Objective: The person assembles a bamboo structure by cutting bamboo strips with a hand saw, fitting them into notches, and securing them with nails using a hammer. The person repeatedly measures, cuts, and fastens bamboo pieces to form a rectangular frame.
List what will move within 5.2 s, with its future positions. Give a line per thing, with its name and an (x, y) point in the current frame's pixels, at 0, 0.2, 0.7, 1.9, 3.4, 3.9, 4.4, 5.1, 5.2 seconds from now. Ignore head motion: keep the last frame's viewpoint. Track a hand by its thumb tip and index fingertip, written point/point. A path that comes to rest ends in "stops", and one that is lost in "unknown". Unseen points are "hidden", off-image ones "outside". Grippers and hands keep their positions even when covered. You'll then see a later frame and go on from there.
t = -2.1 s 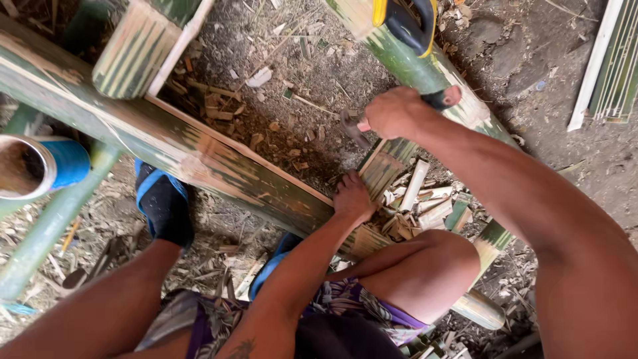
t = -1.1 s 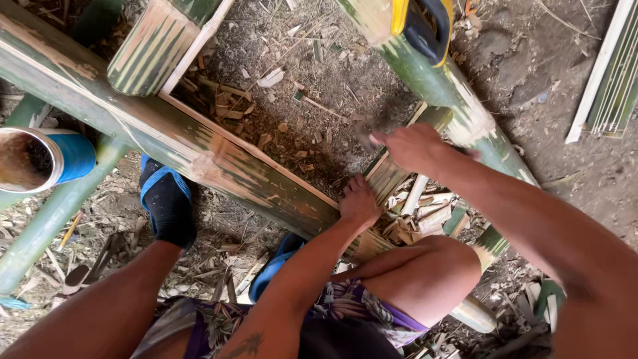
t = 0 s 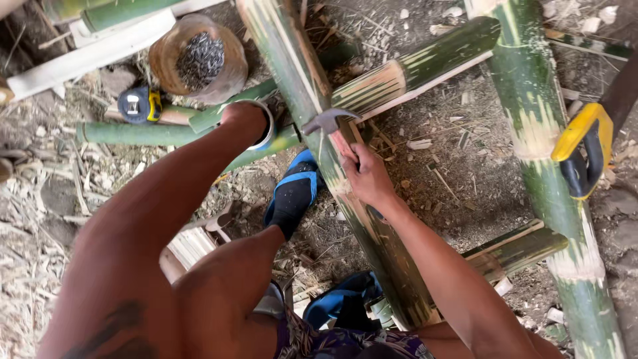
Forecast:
claw hammer with red and black handle: (349, 158) (394, 174) (573, 274) (563, 277) (565, 228) (565, 283) (529, 263) (501, 270) (501, 270)
small metal nail: hidden hidden (486, 236) (481, 257) (468, 274) (468, 269) hidden hidden hidden
left hand: (252, 133)/(252, 128) (267, 136)/(270, 133) (493, 241)/(492, 238) (486, 258)/(485, 256) (472, 280)/(462, 275) (473, 279)/(461, 277) (463, 277)/(450, 275) (479, 206)/(472, 207) (512, 165)/(504, 165)
right hand: (343, 158)/(349, 158) (386, 170)/(390, 171) (572, 277)/(574, 257) (552, 276)/(523, 231) (556, 245)/(540, 207) (527, 258)/(518, 229) (527, 267)/(507, 232) (560, 195)/(575, 187) (582, 169)/(618, 166)

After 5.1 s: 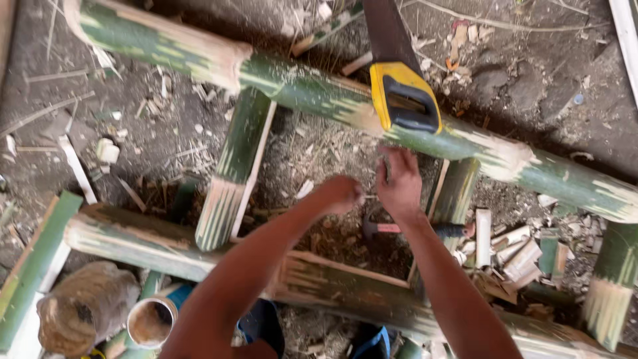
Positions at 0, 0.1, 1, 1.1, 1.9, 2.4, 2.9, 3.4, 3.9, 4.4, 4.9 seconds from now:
hand saw with yellow and black handle: (393, 55) (393, 55) (395, 65) (421, 81) (524, 182) (532, 206) (532, 206) (532, 206) (532, 206) (532, 206) (501, 209)
long thin green bamboo strip: (337, 24) (337, 24) (393, 19) (389, 37) (397, 153) (402, 151) (412, 155) (428, 162) (424, 161) (423, 163) (396, 168)
left hand: (355, 200)/(355, 202) (343, 157)/(340, 159) (326, 80)/(320, 78) (327, 99)/(319, 99) (312, 141)/(340, 126) (307, 131)/(330, 126) (366, 167)/(380, 155) (418, 173)/(423, 160) (417, 174)/(422, 160) (416, 173)/(421, 160) (418, 179)/(423, 167)
right hand: (380, 160)/(383, 146) (374, 130)/(390, 109) (380, 117)/(401, 95) (400, 144)/(420, 126) (440, 181)/(460, 158) (445, 171)/(463, 161) (452, 178)/(462, 170) (451, 177)/(459, 170) (449, 175)/(459, 170) (453, 175)/(464, 169) (430, 271)/(434, 266)

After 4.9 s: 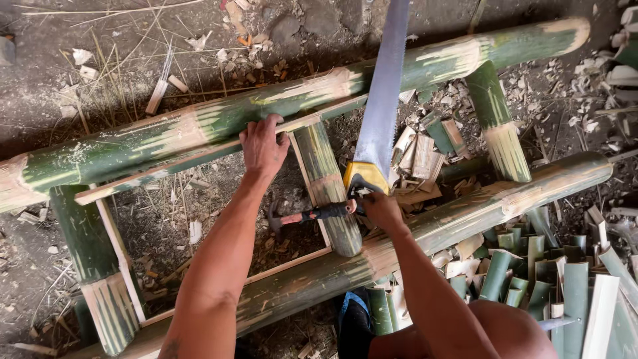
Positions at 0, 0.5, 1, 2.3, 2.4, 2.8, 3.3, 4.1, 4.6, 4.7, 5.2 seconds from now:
hand saw with yellow and black handle: (382, 105) (388, 86) (116, 153) (93, 139) (130, 154) (142, 148) (132, 151) (143, 156) (138, 160) (92, 136) (124, 145)
long thin green bamboo strip: (229, 148) (125, 183) (99, 188) (97, 188) (90, 185) (86, 183) (90, 186) (89, 189) (92, 189) (91, 189) (110, 197)
left hand: (284, 135)/(279, 121) (160, 132)/(153, 126) (130, 141)/(125, 145) (116, 143)/(114, 144) (114, 143)/(113, 143) (109, 146)/(90, 139) (104, 141)/(100, 141) (104, 140)/(102, 144) (107, 140)/(106, 145) (111, 141)/(108, 147) (132, 147)/(122, 142)
right hand: (367, 200)/(370, 193) (372, 150)/(381, 142) (206, 201)/(210, 195) (193, 189)/(191, 186) (213, 199)/(209, 192) (236, 201)/(232, 194) (229, 208)/(225, 203) (232, 206)/(228, 199) (214, 196)/(207, 187) (203, 189)/(204, 187) (204, 185)/(204, 183)

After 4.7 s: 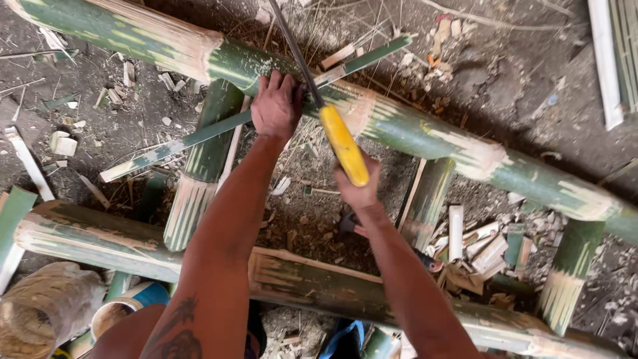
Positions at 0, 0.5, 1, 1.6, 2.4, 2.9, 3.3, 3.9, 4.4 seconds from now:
hand saw with yellow and black handle: (309, 82) (323, 106) (352, 91) (370, 128) (365, 67) (345, 108) (354, 138) (344, 92) (342, 118)
long thin green bamboo strip: (255, 113) (262, 129) (290, 112) (300, 121) (253, 132) (246, 137) (250, 143) (252, 135) (255, 128)
left hand: (303, 88)/(295, 90) (313, 103)/(307, 93) (340, 105)/(335, 91) (342, 112)/(340, 100) (344, 107)/(342, 92) (329, 108)/(305, 112) (335, 107)/(305, 124) (336, 108)/(306, 129) (286, 114)/(277, 118)
right hand: (348, 184)/(349, 182) (348, 179)/(348, 177) (370, 179)/(371, 173) (389, 215)/(390, 209) (379, 151)/(379, 149) (362, 190)/(363, 182) (379, 221)/(378, 211) (371, 180)/(372, 174) (366, 205)/(367, 203)

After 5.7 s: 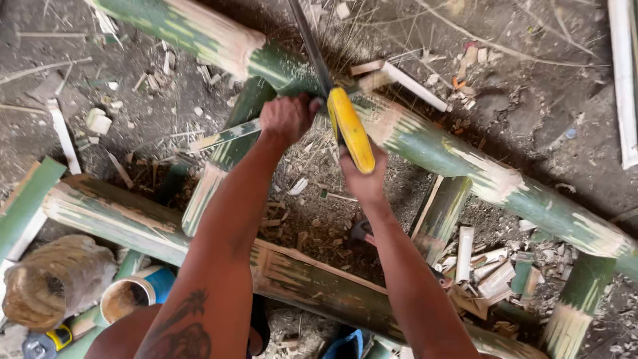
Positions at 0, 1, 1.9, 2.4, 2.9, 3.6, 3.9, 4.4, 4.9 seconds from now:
claw hammer with red and black handle: (384, 246) (384, 246) (384, 246) (384, 246) (384, 246) (384, 246) (384, 246) (402, 276) (308, 325)
hand saw with yellow and black handle: (321, 72) (324, 123) (334, 93) (376, 116) (364, 119) (363, 107) (424, 95) (420, 68) (420, 68)
long thin green bamboo strip: (261, 124) (281, 97) (321, 102) (295, 144) (303, 134) (295, 110) (284, 127) (181, 314) outside
left hand: (321, 100)/(310, 108) (301, 89)/(292, 101) (301, 90)/(299, 94) (303, 102)/(286, 99) (341, 86)/(338, 84) (339, 87)/(339, 76) (339, 90)/(338, 80) (254, 166)/(267, 153) (216, 250)/(234, 235)
right hand: (348, 155)/(347, 153) (361, 215)/(359, 214) (358, 178)/(362, 169) (385, 207)/(385, 203) (379, 212)/(379, 211) (370, 196)/(372, 188) (406, 168)/(415, 156) (386, 240)/(400, 218) (307, 261)/(320, 256)

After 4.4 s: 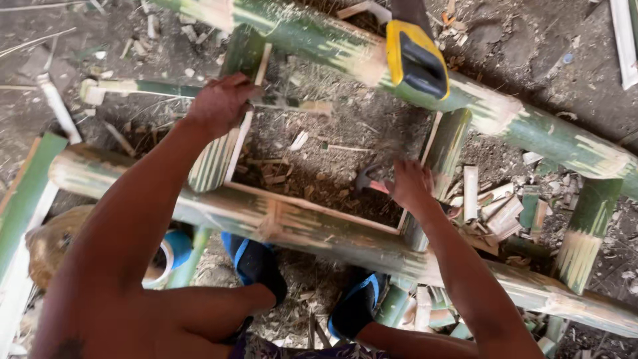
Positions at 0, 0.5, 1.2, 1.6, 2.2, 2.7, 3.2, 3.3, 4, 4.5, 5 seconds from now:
claw hammer with red and black handle: (404, 195) (320, 248) (233, 270) (263, 276) (259, 272) (130, 293) (66, 347) (86, 337) (223, 251) (229, 267) (249, 252)
long thin green bamboo strip: (204, 95) (188, 344) outside stops
left hand: (249, 111)/(260, 98) (222, 203)/(238, 187) (195, 245)/(195, 240) (174, 231)/(178, 222) (156, 190)/(156, 190) (161, 193)/(155, 187) (160, 194)/(157, 184) (160, 194)/(156, 183) (180, 227)/(180, 220) (187, 227)/(188, 221) (169, 244)/(173, 236)
right hand: (385, 179)/(396, 157) (312, 203)/(323, 200) (246, 220)/(248, 206) (277, 229)/(278, 215) (272, 222)/(278, 215) (207, 234)/(198, 212) (182, 241)/(141, 230) (188, 239)/(149, 223) (254, 219)/(260, 203) (256, 226)/(261, 211) (265, 215)/(273, 199)

